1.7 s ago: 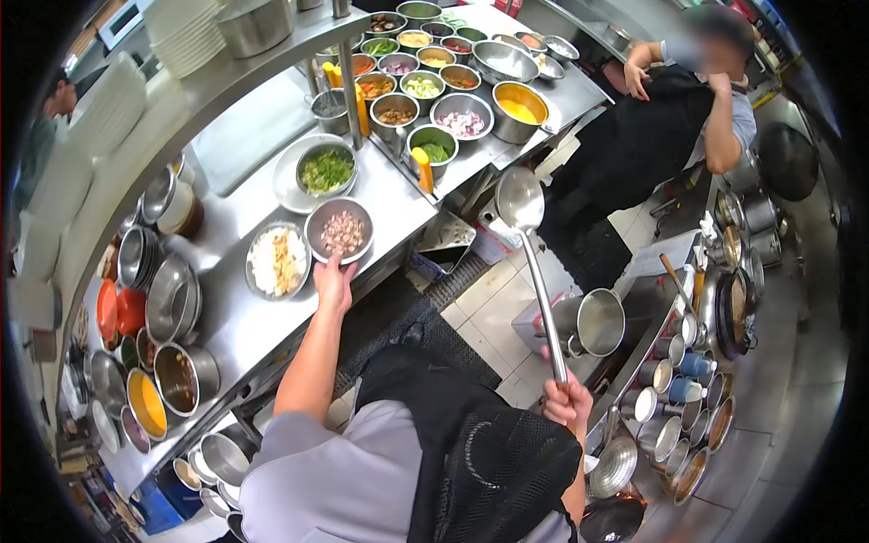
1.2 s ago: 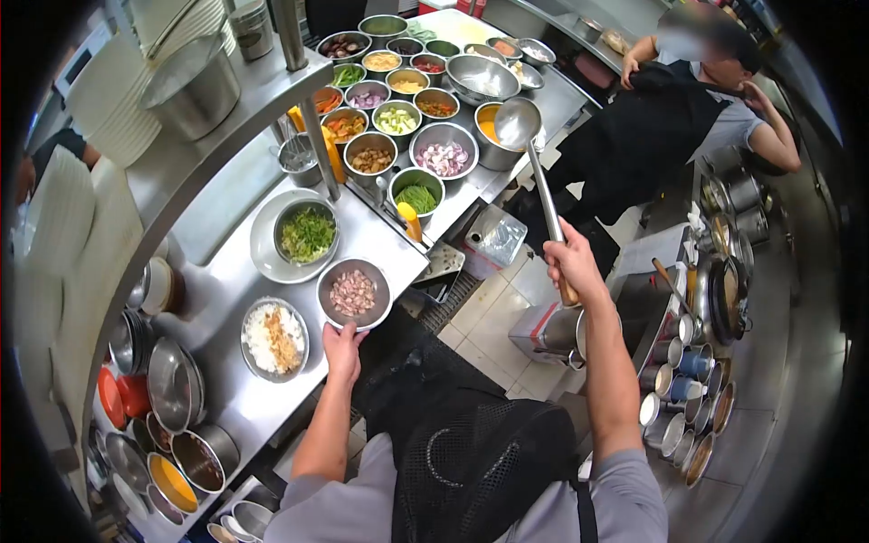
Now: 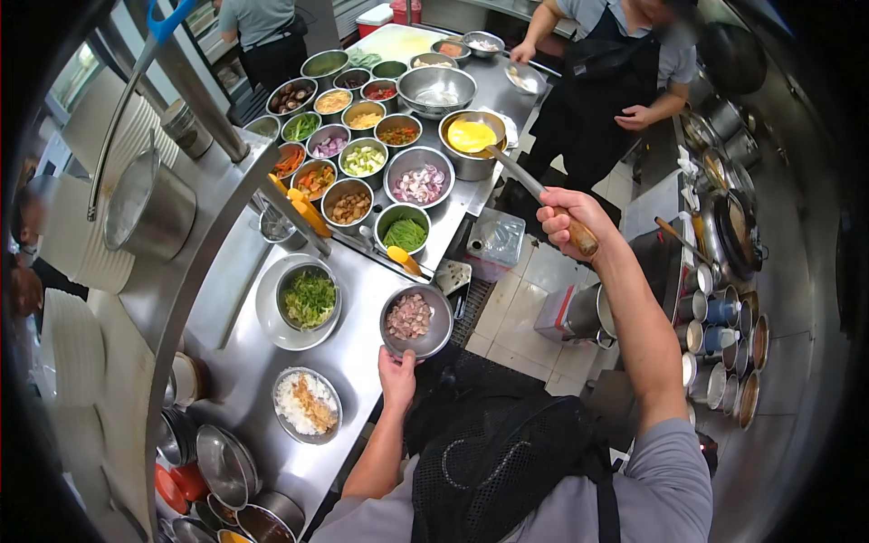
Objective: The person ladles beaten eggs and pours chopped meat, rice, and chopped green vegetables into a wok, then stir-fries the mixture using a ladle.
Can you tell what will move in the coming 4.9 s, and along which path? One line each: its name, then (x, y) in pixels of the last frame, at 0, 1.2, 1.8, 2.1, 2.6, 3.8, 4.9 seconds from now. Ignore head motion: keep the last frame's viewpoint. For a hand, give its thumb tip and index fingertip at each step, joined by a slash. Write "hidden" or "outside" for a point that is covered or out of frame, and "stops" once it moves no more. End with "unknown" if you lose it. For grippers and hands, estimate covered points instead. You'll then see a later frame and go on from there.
long steel ladle with wooden handle: (513, 168) (632, 258) (705, 482) (689, 530) (661, 542) (677, 519) outside
small steel bowl for chopped meat: (415, 322) (514, 204) (681, 389) (696, 458) (699, 460) (710, 457) (702, 505)
left hand: (410, 345)/(405, 343) (514, 221)/(509, 209) (671, 397)/(674, 387) (686, 460)/(690, 453) (691, 465)/(695, 457) (704, 453)/(705, 449) (700, 494)/(705, 495)
right hand: (545, 190)/(549, 192) (665, 309)/(649, 294) (686, 526)/(686, 508) outside outside (651, 536)/(665, 537) outside

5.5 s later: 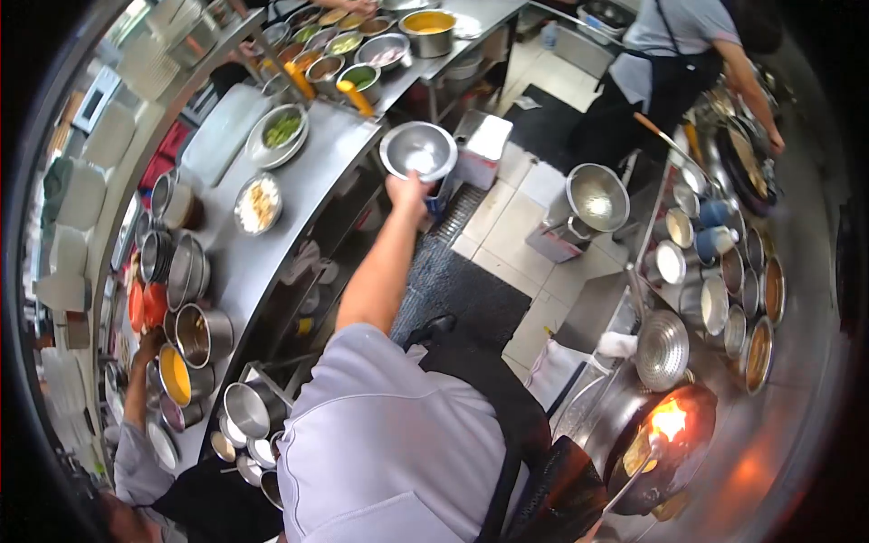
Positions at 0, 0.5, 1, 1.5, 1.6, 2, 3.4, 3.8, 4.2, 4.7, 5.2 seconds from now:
long steel ladle with wooden handle: (627, 486) (611, 508) (638, 483) (620, 510) (614, 510) (636, 511) (625, 479) (641, 493) (654, 492) (647, 469) (658, 471)
small steel bowl for chopped meat: (418, 152) (340, 125) (340, 125) (340, 125) (340, 125) (340, 125) (340, 125) (340, 125) (340, 125) hidden hidden
small steel bowl for rice: (258, 204) (261, 203) (544, 306) (695, 461) (678, 467) (727, 429) hidden hidden hidden hidden hidden
folded white cloth: (616, 345) (616, 345) (616, 345) (616, 345) (616, 345) (616, 345) (616, 345) (618, 348) (646, 384) (631, 431) (629, 431)
left hand: (421, 165)/(420, 159) (263, 205)/(267, 201) (481, 290)/(485, 272) (679, 431)/(699, 444) (672, 438)/(683, 459) (709, 406)/(735, 396) (501, 250)/(499, 239) (615, 354)/(623, 334) (652, 390)/(654, 377) (640, 436)/(636, 436) (630, 438)/(632, 437)
right hand: (586, 514)/(601, 509) (583, 542)/(592, 531) (615, 502)/(615, 499) (565, 536)/(589, 530) (555, 540)/(579, 533) (579, 529)/(600, 530) (595, 504)/(611, 502) (594, 514)/(613, 513) (615, 503)/(625, 505) (621, 488)/(634, 489) (627, 478)/(641, 485)

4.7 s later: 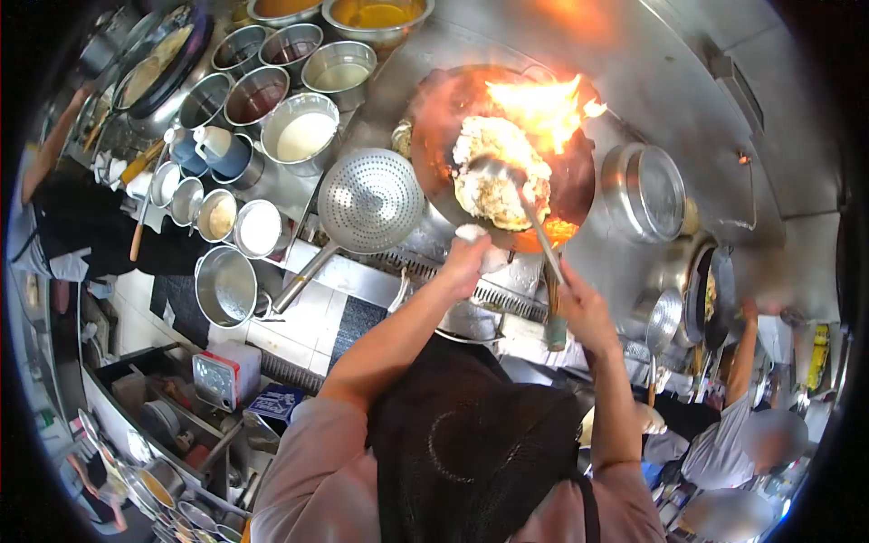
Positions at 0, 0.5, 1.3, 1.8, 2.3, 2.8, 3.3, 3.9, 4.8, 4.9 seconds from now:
long steel ladle with wooden handle: (536, 228) (542, 201) (559, 316) (547, 294) (556, 256) (545, 249) (552, 224) (548, 212) (567, 329) (558, 254)
black wok: (502, 156) (505, 159) (500, 198) (509, 189) (495, 201) (505, 160) (505, 157) (506, 157) (499, 216) (507, 191)
folded white cloth: (479, 246) (479, 245) (493, 309) (490, 297) (479, 315) (480, 248) (479, 246) (478, 245) (493, 322) (494, 297)
left hand: (487, 231)/(487, 229) (489, 241)/(488, 232) (497, 292)/(499, 287) (492, 301)/(492, 299) (482, 299)/(482, 293) (485, 238)/(487, 230) (484, 238)/(484, 230) (485, 237)/(479, 227) (498, 300)/(499, 289) (498, 290)/(497, 286)
right hand: (559, 278)/(564, 247) (546, 262)/(559, 232) (605, 367)/(599, 340) (585, 346)/(579, 321) (571, 310)/(575, 284) (561, 302)/(567, 278) (562, 299)/(569, 272) (558, 284)/(566, 256) (618, 380)/(608, 356) (581, 311)/(581, 286)

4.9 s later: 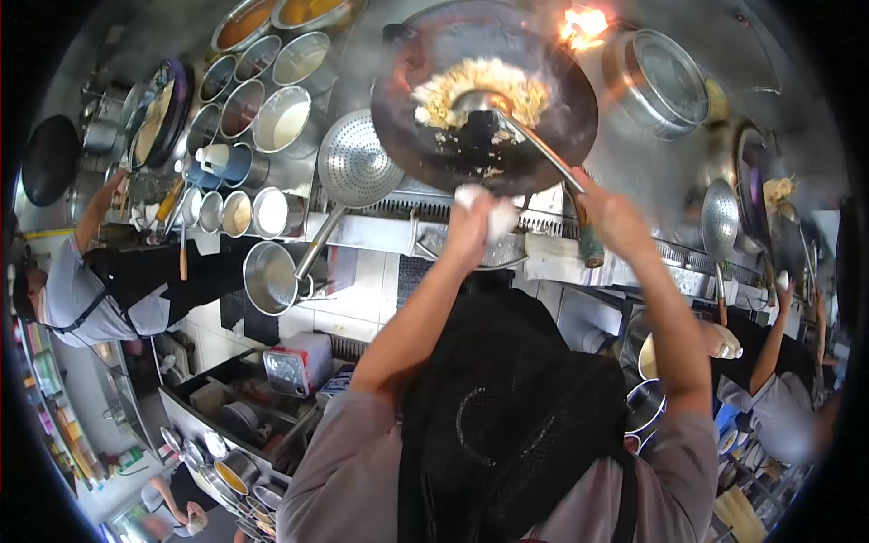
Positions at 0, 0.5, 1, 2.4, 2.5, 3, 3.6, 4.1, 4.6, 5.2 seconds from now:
long steel ladle with wooden handle: (540, 145) (571, 244) (522, 147) (507, 141) (504, 111) (497, 124) (581, 151) (547, 155) (585, 242) (541, 180)
black wok: (485, 106) (478, 162) (477, 120) (475, 73) (476, 74) (478, 73) (480, 86) (502, 113) (493, 163) (493, 112)
folded white cloth: (486, 209) (466, 284) (466, 251) (470, 166) (471, 166) (471, 167) (481, 173) (497, 221) (480, 289) (461, 203)
left hand: (489, 201)/(491, 199) (472, 250)/(475, 233) (470, 225)/(469, 214) (472, 155)/(471, 148) (472, 156)/(471, 150) (471, 155)/(471, 151) (482, 158)/(486, 154) (496, 214)/(499, 209) (491, 252)/(492, 242) (474, 225)/(474, 214)
right hand: (588, 203)/(581, 176) (642, 279)/(625, 258) (567, 218)/(568, 184) (546, 194)/(543, 164) (542, 180)/(540, 149) (532, 166)/(529, 142) (602, 211)/(605, 184) (598, 211)/(590, 181) (654, 262)/(635, 240) (609, 225)/(594, 201)

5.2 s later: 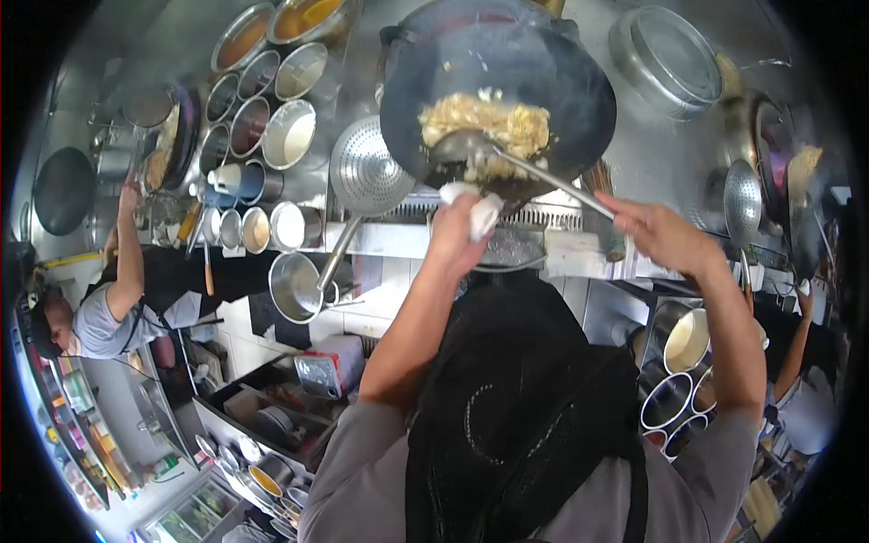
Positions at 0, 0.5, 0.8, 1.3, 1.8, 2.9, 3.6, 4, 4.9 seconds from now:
long steel ladle with wooden handle: (550, 181) (552, 131) (576, 108) outside (436, 47) outside (613, 90) (662, 99) (567, 57)
black wok: (497, 111) (491, 114) (485, 75) (473, 68) (482, 68) (481, 66) (489, 143) (493, 122) (477, 70)
folded white cloth: (472, 208) (484, 255) (478, 172) (487, 168) (488, 171) (485, 169) (488, 268) (503, 271) (481, 174)
left hand: (487, 229)/(487, 218) (490, 232)/(490, 220) (481, 159)/(484, 152) (488, 157)/(482, 148) (490, 163)/(483, 157) (488, 160)/(483, 152) (492, 231)/(494, 214) (497, 246)/(498, 233) (480, 164)/(478, 152)
right hand: (624, 225)/(608, 199) (596, 179)/(585, 151) (626, 112)/(582, 97) outside (399, 44)/(430, 60) outside outside/(611, 62) (695, 49)/(693, 84) (555, 5)/(566, 35)

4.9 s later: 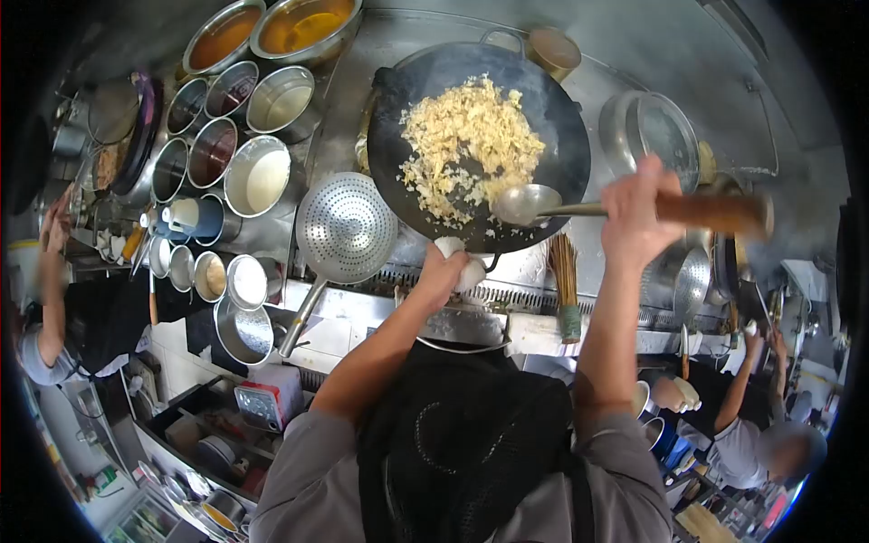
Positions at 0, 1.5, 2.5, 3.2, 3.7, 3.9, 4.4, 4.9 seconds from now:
long steel ladle with wooden handle: (604, 209) (465, 266) (593, 158) (560, 250) (605, 300) (620, 376) (661, 214) (573, 262)
black wok: (478, 148) (476, 143) (477, 146) (477, 185) (484, 225) (507, 280) (495, 171) (480, 151)
folded white cloth: (462, 262) (449, 249) (459, 259) (455, 292) (485, 332) (495, 385) (478, 270) (472, 259)
left hand: (463, 253)/(461, 236) (465, 243)/(457, 234) (463, 250)/(455, 234) (462, 281)/(459, 266) (485, 328)/(477, 308) (499, 358)/(504, 348) (485, 273)/(487, 257) (473, 250)/(470, 237)
right hand: (613, 150)/(609, 182) (418, 256)/(460, 252) (623, 103)/(615, 131) (576, 214)/(575, 241) (622, 275)/(603, 296) (655, 372)/(629, 375) (721, 153)/(696, 187) (578, 223)/(573, 247)

